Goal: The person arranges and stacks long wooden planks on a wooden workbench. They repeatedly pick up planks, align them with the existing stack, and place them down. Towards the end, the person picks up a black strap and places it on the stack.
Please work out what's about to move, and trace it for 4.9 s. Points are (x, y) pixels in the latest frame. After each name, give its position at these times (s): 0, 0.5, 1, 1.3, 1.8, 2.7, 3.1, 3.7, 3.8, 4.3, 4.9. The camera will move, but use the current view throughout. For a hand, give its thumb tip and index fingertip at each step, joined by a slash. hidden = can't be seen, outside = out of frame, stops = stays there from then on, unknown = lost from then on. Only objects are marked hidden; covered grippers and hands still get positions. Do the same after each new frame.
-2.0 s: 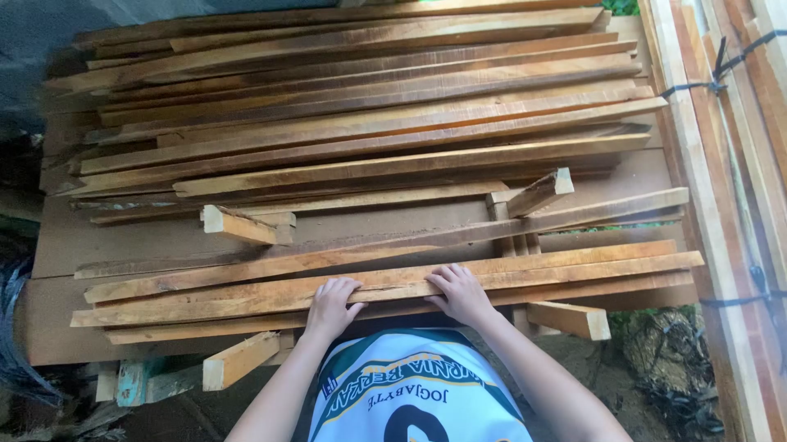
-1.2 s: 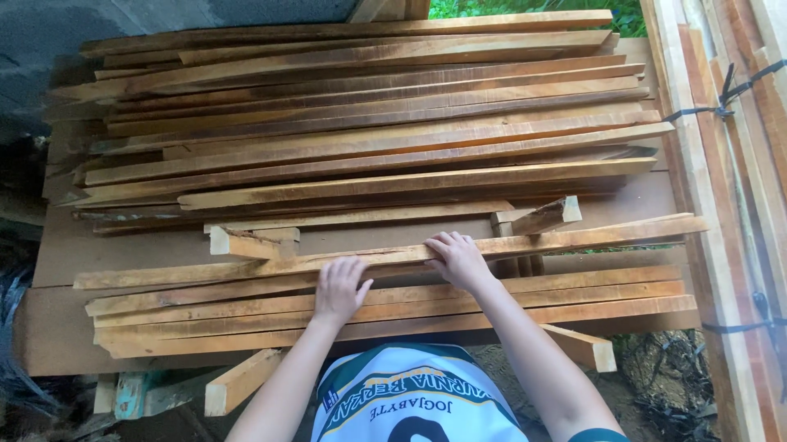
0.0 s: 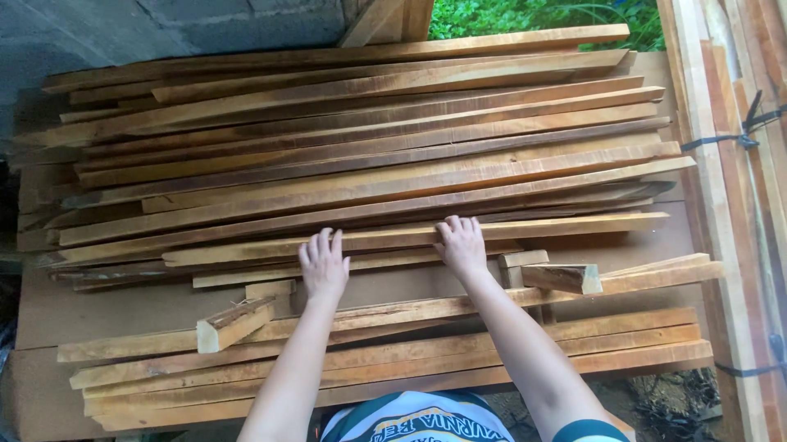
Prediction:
shorter yellowish plank: (416, 236) (416, 254) (400, 253) stops
long pale plank with pointed end: (379, 211) (379, 211) (380, 209) (383, 218) (405, 315) (393, 381) (384, 385) (381, 378) (382, 372) (391, 379) (393, 382)
left hand: (346, 257)/(338, 232) (340, 273)/(334, 253) (350, 236)/(332, 209) (337, 233)/(332, 216) (330, 345)/(331, 317) (360, 405)/(359, 382) (360, 407)/(356, 382) (360, 394)/(356, 377) (369, 396)/(360, 377) (363, 401)/(361, 381) (414, 411)/(389, 360)
right hand: (438, 247)/(440, 225) (433, 267)/(433, 245) (429, 218)/(436, 190) (443, 223)/(451, 207) (467, 337)/(483, 306) (457, 387)/(454, 369) (439, 400)/(445, 377) (431, 391)/(442, 373) (425, 392)/(437, 372) (431, 392)/(432, 375) (419, 397)/(426, 375)

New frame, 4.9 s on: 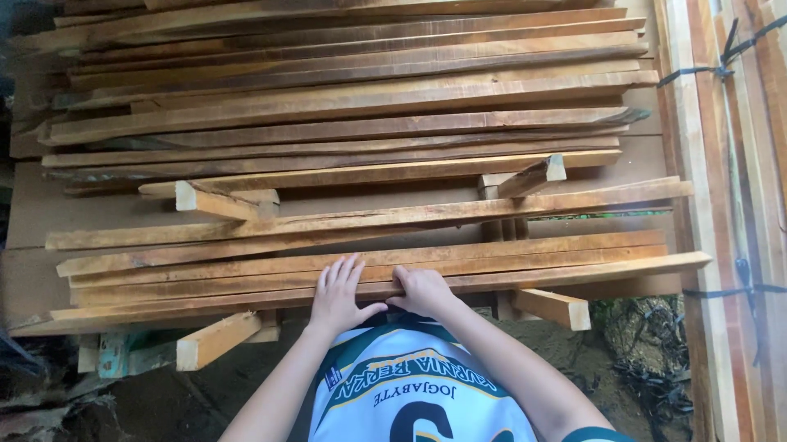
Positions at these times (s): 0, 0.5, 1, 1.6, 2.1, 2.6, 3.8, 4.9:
long pale plank with pointed end: (369, 291) (362, 294) (363, 292) (364, 297) (362, 293) (356, 294) (333, 252) (333, 252)
orange plank with angled tip: (375, 274) (375, 274) (375, 274) (375, 274) (375, 274) (375, 274) (383, 286) (376, 292)
left hand: (385, 309)/(364, 264) (374, 309)/(367, 277) (365, 305)/(361, 287) (364, 308)/(370, 272) (366, 302)/(375, 276) (356, 308)/(361, 289) (345, 314)/(349, 279) (333, 309)/(336, 286)
right hand: (392, 303)/(400, 284) (392, 303)/(394, 285) (392, 268)/(399, 265) (384, 265)/(400, 250) (388, 264)/(397, 248) (416, 305)/(426, 282) (421, 303)/(427, 271) (420, 293)/(420, 281)

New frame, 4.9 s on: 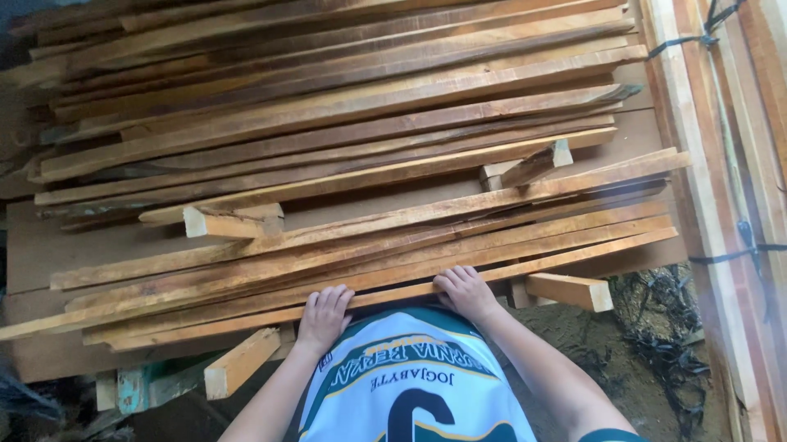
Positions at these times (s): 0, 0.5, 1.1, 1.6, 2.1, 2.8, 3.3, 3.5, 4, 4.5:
long pale plank with pointed end: (338, 259) (338, 259) (338, 259) (338, 259) (338, 259) (354, 260) (353, 267) (352, 274) (368, 298) (374, 294)
left hand: (350, 315)/(351, 292) (348, 314)/(348, 296) (366, 301)/(348, 274) (370, 296)/(349, 271) (376, 310)/(349, 275) (367, 287)/(353, 258) (364, 278)/(358, 257) (365, 285)/(361, 265) (367, 314)/(366, 293) (370, 309)/(367, 291)
right hand: (436, 290)/(435, 278) (438, 291)/(437, 278) (428, 271)/(442, 245) (426, 266)/(441, 245) (427, 276)/(439, 250) (439, 261)/(449, 235) (449, 256)/(451, 228) (454, 259)/(454, 235) (459, 294)/(456, 271) (459, 292)/(458, 271)

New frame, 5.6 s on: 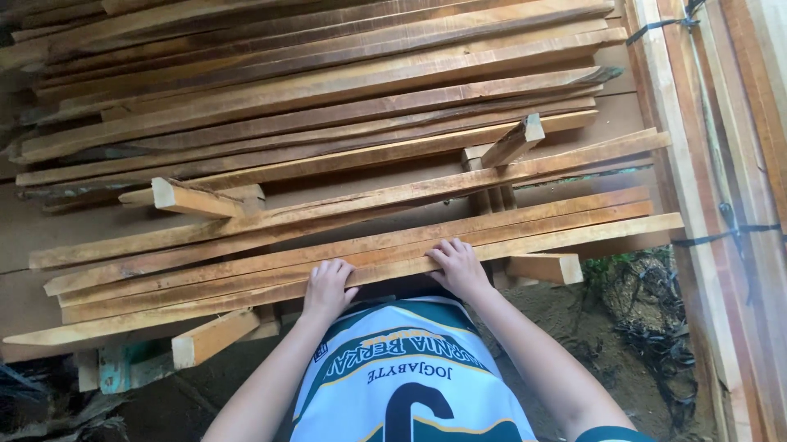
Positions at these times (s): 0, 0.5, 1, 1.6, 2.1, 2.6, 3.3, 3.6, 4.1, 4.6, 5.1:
long tan plank with dark cracks: (357, 203) (357, 203) (361, 214) (359, 253) (360, 249) (359, 252) (354, 254) stops
left hand: (354, 292)/(352, 272) (356, 272)/(349, 272) (337, 234)/(335, 217) (347, 273)/(340, 252) (350, 279)/(341, 259) (350, 277)/(341, 254) (358, 285)/(346, 251) (358, 285)/(346, 251) (355, 287)/(343, 251) (360, 286)/(340, 246) (357, 284)/(342, 253)
right hand: (432, 275)/(430, 256) (405, 261)/(418, 248) (412, 221)/(413, 199) (402, 254)/(408, 239) (390, 263)/(408, 246) (392, 259)/(401, 242) (388, 255)/(401, 242) (386, 257)/(401, 243) (387, 259)/(394, 244) (382, 261)/(392, 246) (379, 262)/(389, 244)

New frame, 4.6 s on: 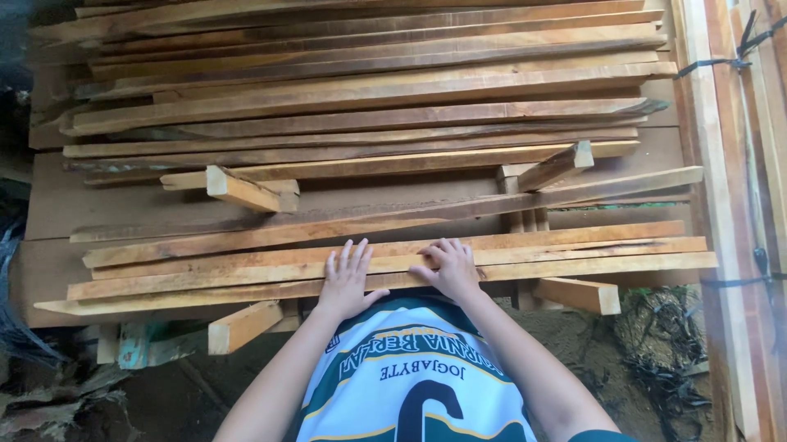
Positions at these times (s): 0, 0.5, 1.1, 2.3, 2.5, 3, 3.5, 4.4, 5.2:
orange-brown plank with pale end: (393, 220) (393, 220) (393, 220) (393, 220) (393, 220) (393, 220) (393, 220) (401, 227) (402, 252)
right hand: (411, 270)/(422, 256) (407, 271)/(418, 253) (409, 268)/(415, 255) (404, 273)/(415, 257) (406, 273)/(415, 264) (401, 271)/(406, 256) (400, 280)/(409, 256) (420, 235)/(416, 215) (411, 246)/(422, 244)

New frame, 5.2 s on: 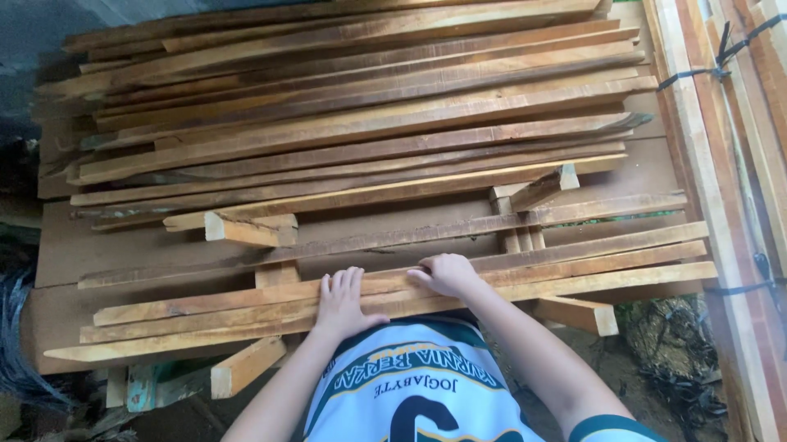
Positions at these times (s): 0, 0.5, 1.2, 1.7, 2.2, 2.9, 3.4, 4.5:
shorter yellowish plank: (396, 190) (396, 190) (396, 190) (396, 190) (391, 185) (379, 175) (376, 152) (376, 152)
long grey-brown plank: hidden (359, 102) (359, 102) (359, 102) (359, 102) (359, 102) (359, 102) (374, 107)
left hand: (388, 322)/(360, 271) (377, 324)/(364, 272) (386, 322)/(366, 272) (370, 244)/(360, 232) (337, 212)/(328, 185) (327, 208)/(323, 187) (333, 171)/(321, 152) (343, 136)/(320, 97)
right hand: (411, 274)/(423, 270) (395, 266)/(428, 275) (396, 264)/(422, 271) (420, 226)/(429, 219) (433, 196)/(432, 170) (430, 189)/(427, 167) (405, 149)/(412, 135) (406, 111)/(423, 90)

